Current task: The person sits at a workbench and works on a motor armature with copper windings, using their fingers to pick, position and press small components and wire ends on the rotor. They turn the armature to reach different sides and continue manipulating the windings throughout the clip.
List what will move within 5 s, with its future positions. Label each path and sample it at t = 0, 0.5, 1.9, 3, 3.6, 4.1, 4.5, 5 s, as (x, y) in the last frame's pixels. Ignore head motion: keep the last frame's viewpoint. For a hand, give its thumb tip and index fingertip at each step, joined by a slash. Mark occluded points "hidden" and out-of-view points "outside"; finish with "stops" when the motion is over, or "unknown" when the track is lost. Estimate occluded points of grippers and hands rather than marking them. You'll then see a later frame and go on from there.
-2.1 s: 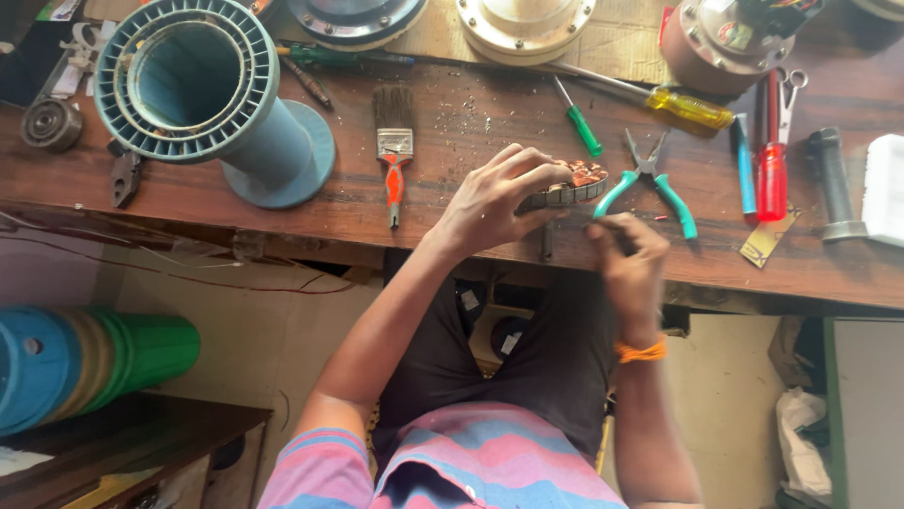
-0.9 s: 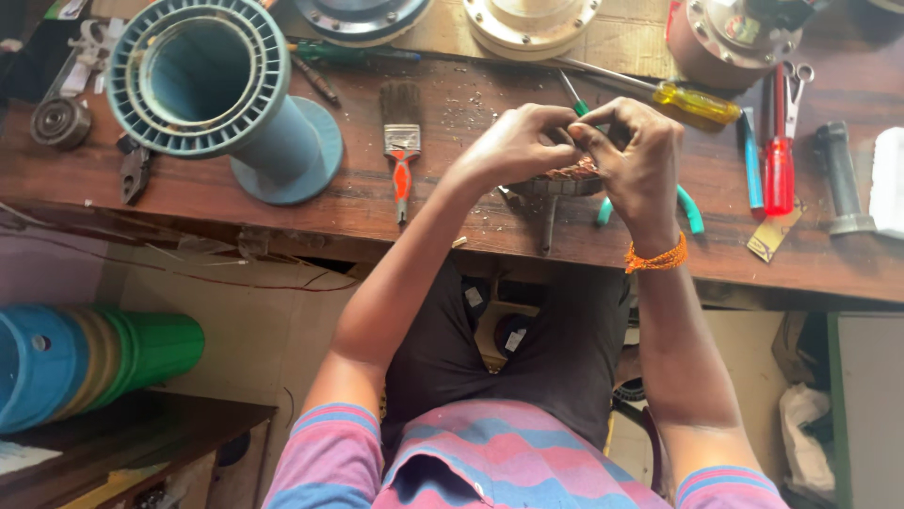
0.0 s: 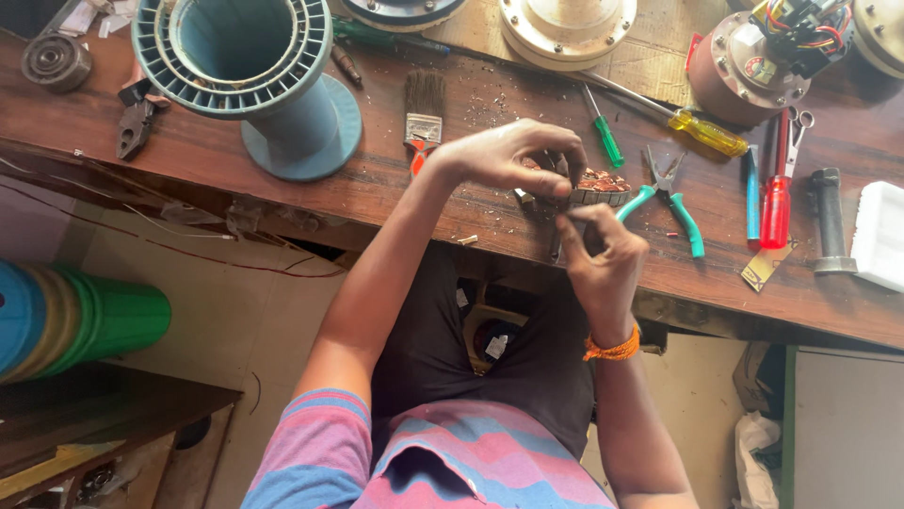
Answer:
left hand: (567, 197)/(576, 177) (566, 213)/(582, 180) (561, 204)/(570, 178) (589, 169)/(593, 147) (560, 190)/(569, 181) (568, 222)/(571, 180) (565, 215)/(568, 175) (561, 215)/(565, 181)
right hand: (562, 220)/(568, 221) (618, 226)/(623, 224) (558, 228)/(558, 225) (590, 146)/(609, 143) (558, 214)/(569, 209) (572, 232)/(576, 231) (610, 201)/(614, 195) (609, 199)/(613, 189)

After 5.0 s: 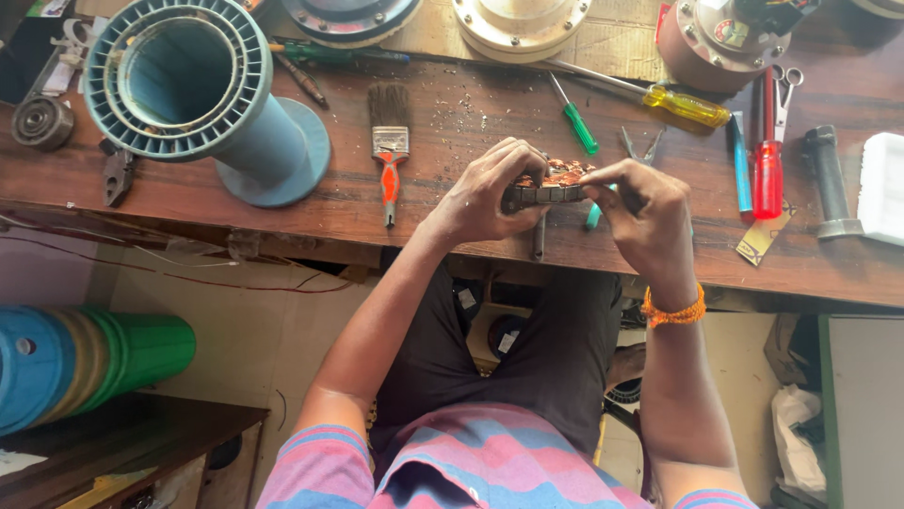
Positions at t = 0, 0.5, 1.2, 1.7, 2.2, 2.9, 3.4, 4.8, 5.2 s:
left hand: (541, 209)/(538, 174) (549, 182)/(532, 159) (540, 185)/(549, 173) (551, 213)/(543, 175) (549, 207)/(543, 165) (532, 183)/(545, 175) (553, 212)/(544, 176) (537, 201)/(547, 174) (549, 212)/(543, 173)
right hand: (587, 187)/(588, 177) (555, 147)/(564, 137) (539, 216)/(548, 211) (589, 221)/(589, 221) (575, 149)/(577, 145) (539, 200)/(554, 191) (584, 223)/(585, 221) (543, 226)/(544, 229) (591, 214)/(594, 212)

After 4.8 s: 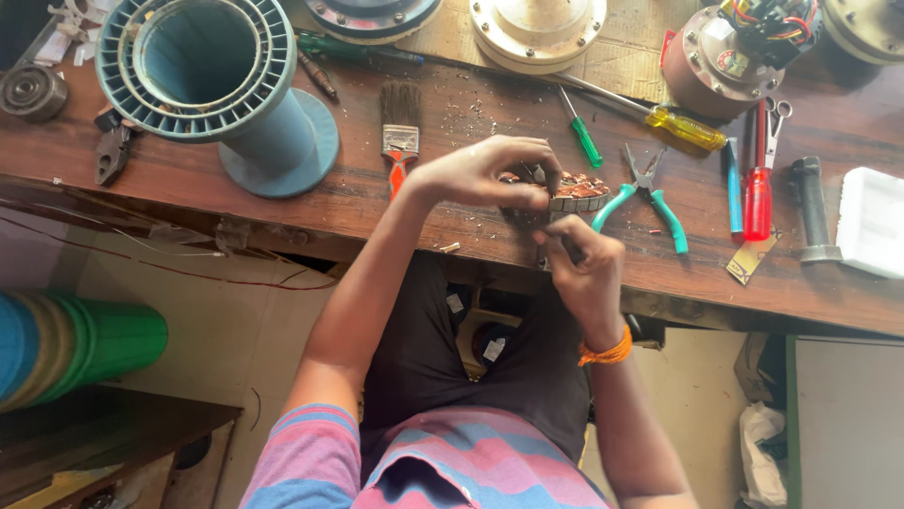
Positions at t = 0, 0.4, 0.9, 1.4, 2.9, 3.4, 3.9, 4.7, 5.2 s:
left hand: (544, 210)/(554, 185) (553, 221)/(551, 183) (554, 214)/(549, 176) (553, 181)/(564, 173) (568, 174)/(567, 146) (543, 194)/(553, 182) (548, 220)/(560, 183) (414, 173)/(423, 172) (419, 134)/(441, 149)
right hand: (545, 235)/(546, 238) (592, 226)/(595, 225) (570, 160)/(573, 155) (555, 180)/(575, 174) (564, 145)/(583, 140) (538, 232)/(545, 234) (581, 214)/(583, 213) (552, 222)/(550, 211) (568, 203)/(564, 197)

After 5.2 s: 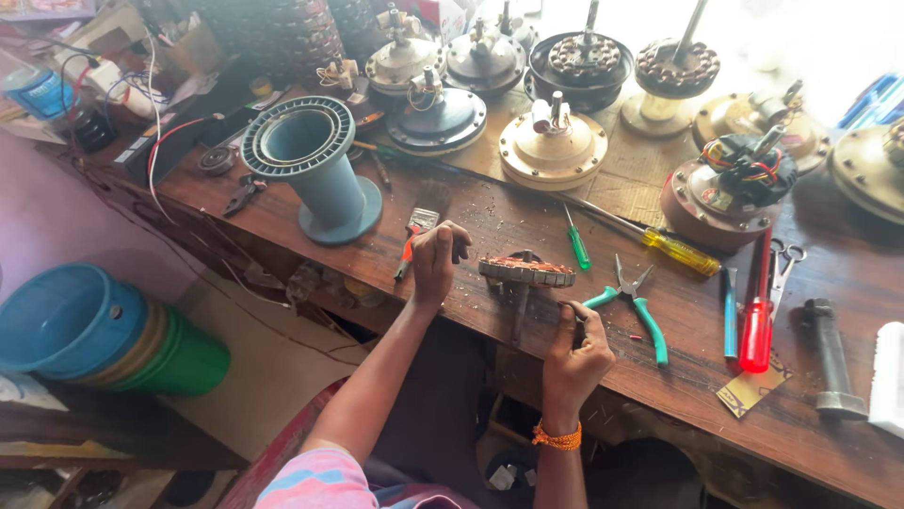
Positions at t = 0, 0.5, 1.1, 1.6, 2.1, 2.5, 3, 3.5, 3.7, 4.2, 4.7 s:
copper-wound motor armature: (527, 273) (527, 273) (527, 273) (543, 283) (539, 269) (543, 278) (537, 274) (541, 275) stops
left hand: (447, 225)/(468, 244) (445, 227)/(475, 245) (489, 258)/(490, 254) (536, 303)/(555, 268) (534, 290)/(546, 256) (533, 298)/(549, 261) (542, 301)/(551, 264) stops
right hand: (568, 307)/(569, 303) (574, 306)/(575, 303) (568, 311)/(573, 307) (568, 314)/(576, 310) (576, 318)/(584, 322) (576, 322)/(583, 320) (611, 351)/(604, 356) (601, 258)/(593, 247) (587, 202)/(576, 193) (685, 307)/(681, 308) (586, 311)/(586, 307)

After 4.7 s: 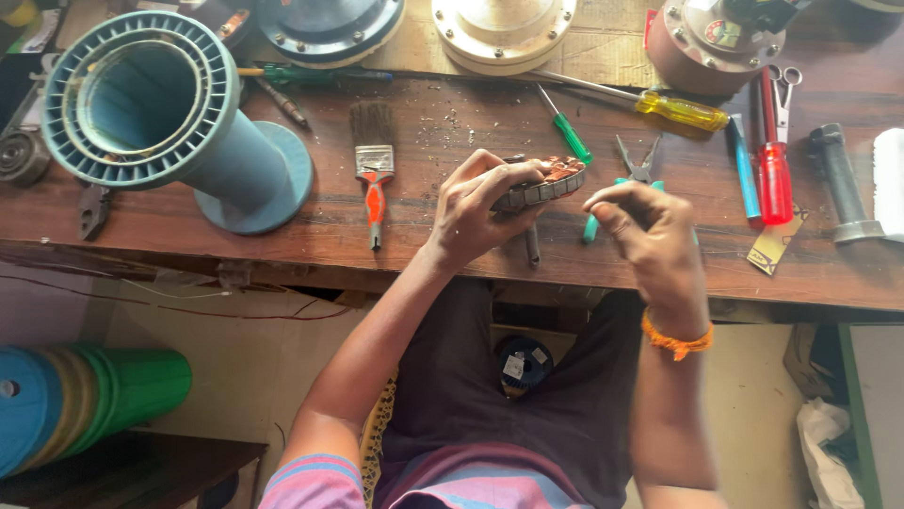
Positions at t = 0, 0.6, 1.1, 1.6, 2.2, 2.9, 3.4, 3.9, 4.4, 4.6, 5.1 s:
left hand: (541, 206)/(537, 169) (543, 205)/(540, 169) (548, 207)/(543, 169) (549, 207)/(542, 165) (533, 175)/(546, 163) (524, 204)/(533, 161) (552, 209)/(552, 174) (542, 210)/(530, 176) (541, 165)/(526, 125) (554, 154)/(556, 135) (519, 184)/(531, 167)
right hand: (589, 208)/(584, 202) (588, 175)/(589, 167) (565, 174)/(567, 162) (550, 150)/(554, 141) (541, 174)/(557, 164) (538, 227)/(545, 228) (611, 214)/(612, 206) (582, 176)/(588, 168) (546, 124)/(556, 116) (541, 134)/(555, 126) (524, 226)/(530, 220)

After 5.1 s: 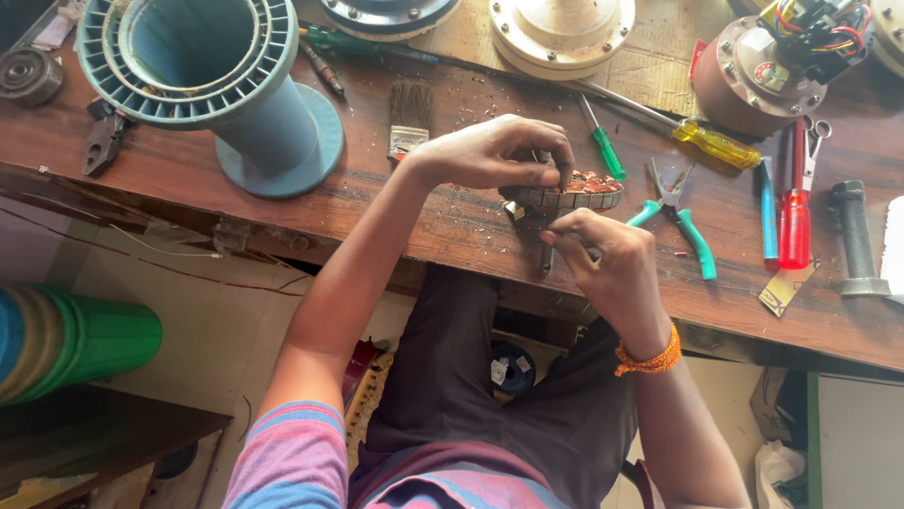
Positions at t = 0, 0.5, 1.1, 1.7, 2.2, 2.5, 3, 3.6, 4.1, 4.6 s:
left hand: (554, 191)/(565, 176) (561, 217)/(560, 172) (580, 184)/(553, 159) (550, 185)/(562, 182) (554, 179)/(563, 178) (549, 214)/(565, 176) (570, 217)/(562, 171) (586, 170)/(582, 147) (557, 191)/(570, 177) (565, 214)/(563, 170)
right hand: (550, 233)/(557, 228) (605, 231)/(606, 221) (587, 154)/(593, 146) (552, 210)/(567, 197) (547, 215)/(560, 205) (548, 237)/(553, 233) (626, 213)/(635, 207) (586, 146)/(597, 139) (549, 224)/(563, 215) (625, 222)/(631, 214)

